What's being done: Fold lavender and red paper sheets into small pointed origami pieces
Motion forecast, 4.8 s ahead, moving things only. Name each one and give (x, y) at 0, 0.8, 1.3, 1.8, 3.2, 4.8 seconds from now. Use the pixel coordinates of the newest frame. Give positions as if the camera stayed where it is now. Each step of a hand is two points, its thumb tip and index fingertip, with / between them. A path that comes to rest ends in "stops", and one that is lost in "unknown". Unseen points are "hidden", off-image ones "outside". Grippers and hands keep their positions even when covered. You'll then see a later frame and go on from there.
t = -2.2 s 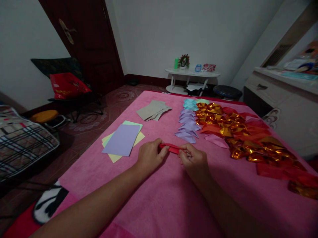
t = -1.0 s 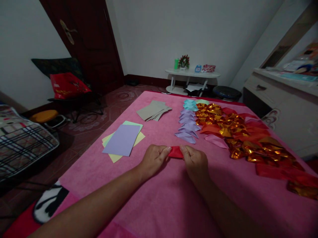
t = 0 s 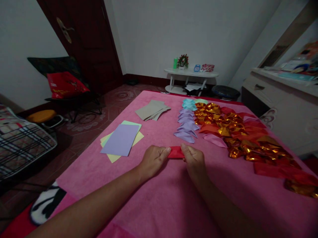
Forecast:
red paper origami piece: (175, 153) (202, 155) (218, 156) (213, 142) (219, 146) (219, 146)
left hand: (170, 148)/(162, 161) (166, 143)/(162, 157) (172, 152)/(163, 161) (173, 151)/(165, 160) (135, 146)/(129, 137) unknown

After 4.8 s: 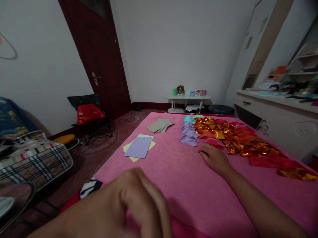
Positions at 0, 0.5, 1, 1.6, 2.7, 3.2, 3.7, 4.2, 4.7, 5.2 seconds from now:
lavender paper sheet: hidden hidden hidden hidden hidden (191, 156) (192, 153) (195, 165) (194, 168) (192, 149)
lavender paper sheet: (140, 147) (141, 145) (142, 143) (149, 142) (188, 171) (156, 148) (151, 146) (150, 150) stops
right hand: (203, 152)/(199, 153) (203, 152)/(199, 152) (202, 152)/(199, 152) (204, 147)/(200, 144) (197, 146)/(194, 150) (200, 147)/(198, 149) (205, 153)/(200, 146) (206, 177)/(203, 177) (208, 173)/(212, 175) (202, 153)/(206, 155)

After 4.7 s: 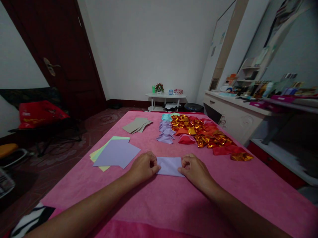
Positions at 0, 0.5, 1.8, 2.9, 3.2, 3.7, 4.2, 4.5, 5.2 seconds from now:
lavender paper sheet: (169, 166) (167, 148) (171, 149) stops
left hand: (159, 167)/(155, 169) (163, 150)/(161, 153) (167, 146)/(166, 146) (163, 144)/(164, 146) (163, 143)/(163, 145) stops
right hand: (181, 169)/(185, 170) (175, 151)/(180, 152) (178, 143)/(177, 145) (181, 142)/(182, 143) stops

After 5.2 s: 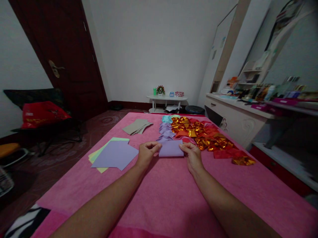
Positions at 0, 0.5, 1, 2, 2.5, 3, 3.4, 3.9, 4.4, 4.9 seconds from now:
lavender paper sheet: (171, 149) (171, 149) (170, 151) (169, 159) (167, 159) (170, 158) (163, 159) (163, 160) (164, 141) (157, 133)
left hand: (162, 145)/(161, 146) (162, 145)/(161, 147) (160, 147)/(157, 145) (164, 157)/(163, 156) (162, 165)/(162, 155) (160, 162)/(163, 154) (159, 167)/(162, 155) (161, 161)/(162, 154) (158, 144)/(157, 146) (155, 138)/(156, 144)
right hand: (181, 145)/(183, 147) (180, 145)/(182, 147) (178, 147)/(182, 150) (176, 155)/(176, 155) (174, 151)/(173, 149) (150, 150)/(153, 140) (166, 160)/(168, 148) (167, 162)/(169, 155) (165, 144)/(168, 142) (162, 144)/(164, 146)

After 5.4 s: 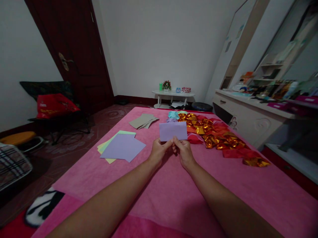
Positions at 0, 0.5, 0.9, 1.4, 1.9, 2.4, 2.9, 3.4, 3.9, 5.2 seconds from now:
lavender paper sheet: (173, 131) (172, 132) (171, 132) (181, 129) (177, 134) (163, 128) (168, 139) (171, 142) (173, 142) (172, 134)
left hand: (175, 139)/(174, 145) (174, 141)/(173, 144) (168, 138)/(166, 143) (160, 132)/(160, 138) (174, 139)/(173, 149) (162, 133)/(162, 140) (164, 136)/(164, 136) (163, 136)/(162, 138) (163, 137)/(164, 136) (163, 139)/(164, 133)
right hand: (174, 138)/(174, 147) (177, 137)/(174, 146) (179, 139)/(177, 145) (186, 137)/(183, 142) (173, 140)/(174, 148) (191, 132)/(187, 139) (176, 141)/(177, 144) (180, 138)/(180, 141) (182, 137)/(183, 133) (176, 142)/(175, 135)

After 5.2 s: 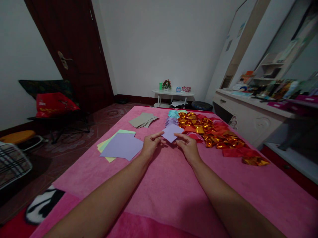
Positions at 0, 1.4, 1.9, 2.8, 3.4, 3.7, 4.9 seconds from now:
lavender paper sheet: (171, 133) (171, 136) (169, 139) (174, 147) (171, 152) (174, 153) (174, 157)
left hand: (163, 138)/(164, 132) (165, 139)/(167, 135) (161, 146)/(168, 142) (158, 140)/(166, 146) (162, 141)/(168, 143) (169, 147)/(172, 145) (175, 155)/(175, 149)
right hand: (176, 141)/(175, 134) (179, 141)/(175, 138) (179, 144)/(171, 141) (186, 152)/(180, 150) (182, 155)/(174, 153) (182, 156)/(174, 154) (180, 152)/(174, 156)

